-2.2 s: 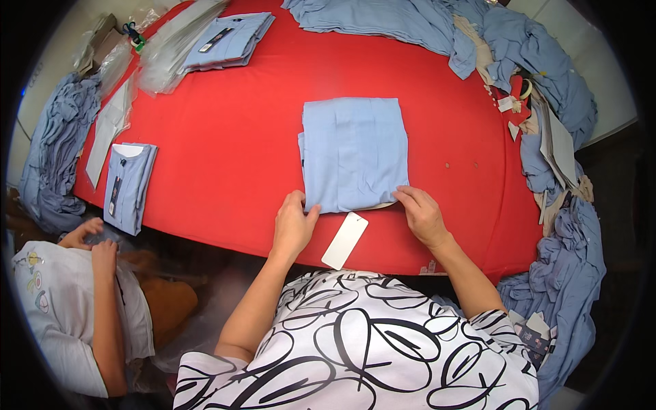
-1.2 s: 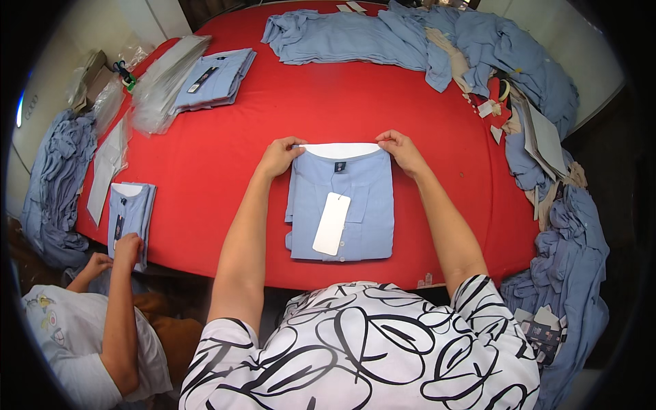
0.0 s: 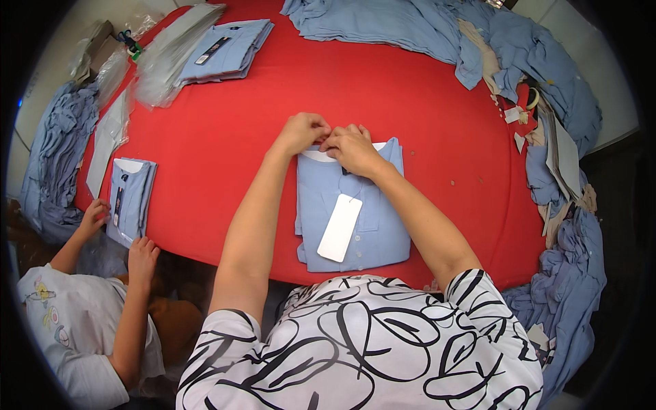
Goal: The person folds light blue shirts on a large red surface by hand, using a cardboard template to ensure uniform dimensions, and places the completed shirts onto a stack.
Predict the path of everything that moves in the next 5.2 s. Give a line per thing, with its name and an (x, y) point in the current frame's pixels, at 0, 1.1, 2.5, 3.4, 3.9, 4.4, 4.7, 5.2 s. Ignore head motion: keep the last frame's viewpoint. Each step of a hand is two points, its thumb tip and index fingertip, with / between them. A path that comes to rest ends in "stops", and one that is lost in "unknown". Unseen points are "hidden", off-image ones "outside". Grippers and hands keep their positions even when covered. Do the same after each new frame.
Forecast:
light blue shirt with hang tags: (352, 208) (352, 203) (332, 170) (231, 68) (223, 45) stops
light blue shirt with hang tags: hidden hidden hidden (382, 21) (399, 68) (394, 219) (370, 250) (386, 285)
light blue shirt: hidden hidden hidden (323, 11) (323, 11) (364, 52) (367, 57) (356, 30)
left hand: (325, 129)/(324, 130) (345, 228)/(335, 215) (273, 135)/(273, 116) (208, 42)/(214, 31) (313, 68)/(315, 60) (357, 196)/(359, 175) (290, 317)/(288, 302) (381, 76)/(368, 63)
right hand: (330, 155)/(326, 148) (371, 211)/(371, 200) (376, 124)/(370, 107) (345, 28)/(350, 21) (388, 153)/(393, 155) (403, 137)/(413, 130) (364, 207)/(364, 200) (419, 339)/(413, 336)

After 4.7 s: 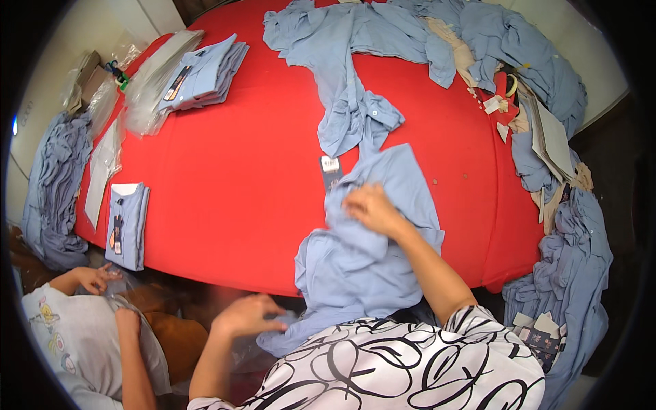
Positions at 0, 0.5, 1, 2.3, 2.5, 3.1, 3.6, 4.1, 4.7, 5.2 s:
light blue shirt with hang tags: (359, 256) (376, 289) (481, 330) (380, 189) (367, 180) (352, 191) (352, 191) (352, 191) (362, 176) (351, 179)
light blue shirt: (333, 67) (321, 41) (326, 28) stops
left hand: (283, 328)/(282, 314) (350, 83)/(336, 72) (374, 322)/(382, 313) (246, 214)/(232, 212) (277, 271)/(259, 263) (258, 216)/(253, 198) (286, 123)/(277, 107) (282, 105)/(275, 90) (243, 252)/(231, 246) (228, 229)/(215, 222)
right hand: (347, 214)/(347, 207) (414, 340)/(409, 338) (542, 324)/(534, 319) (499, 236)/(507, 233) (466, 224)/(478, 217) (456, 214)/(461, 200) (427, 107)/(441, 99) (442, 154)/(447, 139) (470, 246)/(478, 240) (545, 151)/(551, 151)

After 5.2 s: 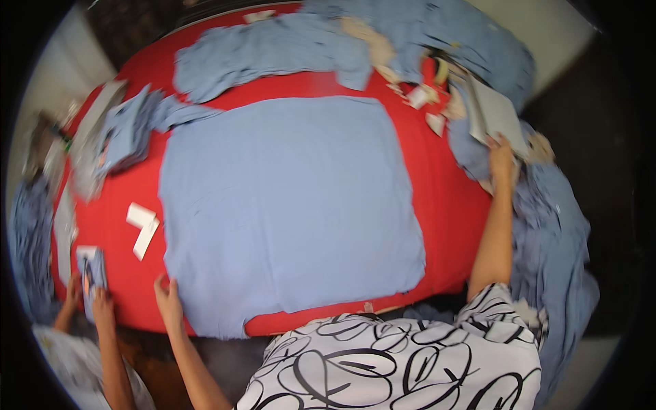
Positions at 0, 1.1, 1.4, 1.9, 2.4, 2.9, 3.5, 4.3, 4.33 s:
light blue shirt with hang tags: (287, 205) (319, 193) (281, 205) (269, 202) (265, 216) (256, 216) (269, 203) (270, 228) (278, 227)
beige cardboard sheet: (496, 115) (222, 228) (216, 221) (212, 223) (204, 223) (201, 222) (202, 216) (202, 236) (202, 236)
left hand: (175, 281)/(164, 275) (176, 254)/(169, 257) (165, 254)/(160, 250) (166, 188)/(163, 187) (156, 191)/(151, 191) (210, 214)/(188, 203) (216, 227)/(187, 204) (188, 239)/(190, 221) (188, 237)/(191, 222)
right hand: (490, 137)/(498, 134) (250, 178)/(237, 166) (232, 175)/(223, 170) (231, 174)/(224, 171) (223, 174)/(222, 175) (224, 173)/(215, 171) (209, 118)/(212, 109) (301, 130)/(296, 117) (317, 128)/(312, 116)

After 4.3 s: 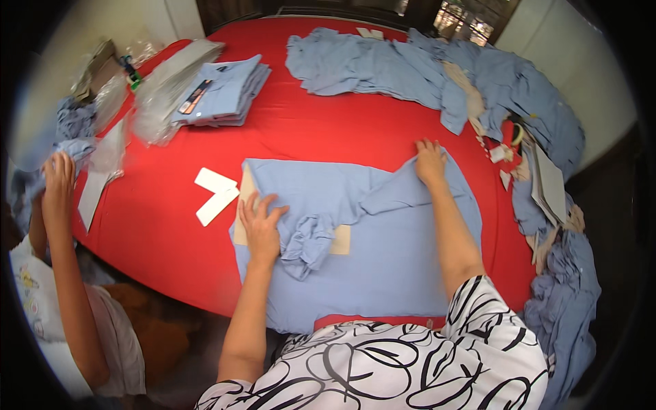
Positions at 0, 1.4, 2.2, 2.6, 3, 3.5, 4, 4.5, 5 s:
light blue shirt with hang tags: (364, 236) (365, 237) (360, 250) (351, 223) (371, 222) (366, 218) (352, 215) (347, 209) (365, 218)
left hand: (269, 221)/(277, 207) (275, 236)/(271, 219) (283, 231)/(269, 211) (261, 201)/(255, 205) (274, 206)/(268, 196) (256, 201)/(251, 196) (265, 208)/(258, 199) (261, 211)/(262, 200) (258, 205)/(260, 195)
right hand: (413, 157)/(410, 145) (342, 281)/(335, 276) (313, 333)/(299, 326) (377, 200)/(384, 185) (449, 292)/(452, 286) (466, 200)/(474, 204) (351, 127)/(352, 121) (364, 197)/(358, 198) (405, 213)/(396, 210)

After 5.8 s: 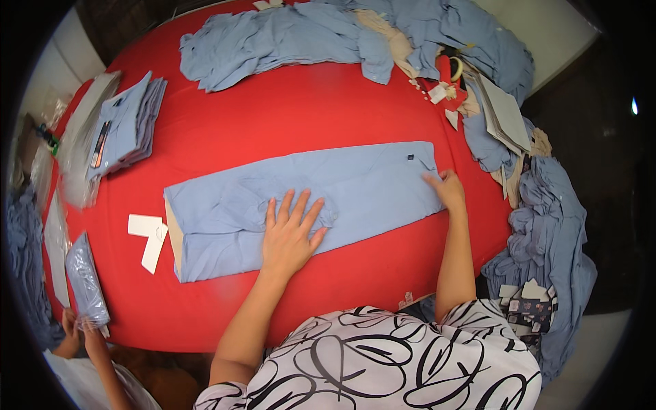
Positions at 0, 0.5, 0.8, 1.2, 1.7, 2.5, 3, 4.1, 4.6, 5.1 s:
light blue shirt with hang tags: (313, 200) (276, 209) (275, 209) (250, 219) (226, 218) (309, 202) (315, 196) (319, 198) (321, 198) (331, 215)
beige cardboard sheet: (173, 234) (173, 234) (173, 234) (173, 234) (173, 234) (297, 261) (329, 257) (326, 262) (334, 257) (335, 247)
left hand: (322, 229)/(320, 201) (316, 227)/(305, 192) (322, 224)/(320, 198) (318, 187)/(308, 182) (183, 226)/(173, 226) (299, 253)/(292, 263) (314, 254)/(303, 258) (280, 250)/(263, 246) (289, 234)/(267, 211) (255, 229)/(247, 198)
right hand: (431, 172)/(442, 172) (335, 211)/(344, 194) (379, 194)/(388, 185) (341, 225)/(334, 215) (276, 210)/(279, 189) (286, 167)/(290, 135) (331, 167)/(346, 139) (365, 249)/(376, 226) (374, 253)/(375, 239) (421, 211)/(420, 207)

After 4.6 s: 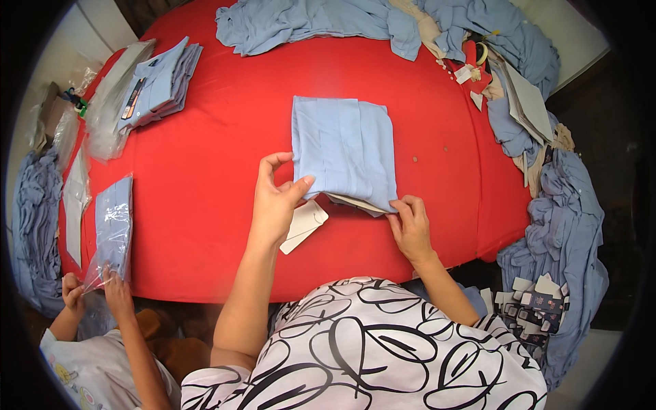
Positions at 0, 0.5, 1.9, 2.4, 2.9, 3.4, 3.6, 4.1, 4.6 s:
light blue shirt with hang tags: (343, 152) (351, 149) (325, 198) (325, 197) (320, 200) (318, 201) (319, 199) (321, 194) (309, 191)
beige cardboard sheet: (352, 203) (352, 161) (311, 134) (289, 141) (294, 140) (308, 139) (308, 139) (310, 134) (292, 130)
left hand: (310, 177)/(290, 157) (277, 153)/(274, 127) (283, 136)/(276, 135) (357, 131)/(342, 125) (356, 140)/(341, 128) (305, 201)/(280, 194) (339, 202)/(313, 193) (274, 155)/(262, 158) (262, 166)/(262, 132)
right hand: (392, 216)/(394, 200) (438, 161)/(437, 153) (359, 133)/(358, 127) (358, 149)/(352, 139) (348, 230)/(356, 200) (348, 226)/(355, 196) (349, 225)/(355, 196) (363, 148)/(365, 132) (352, 166)/(343, 137)

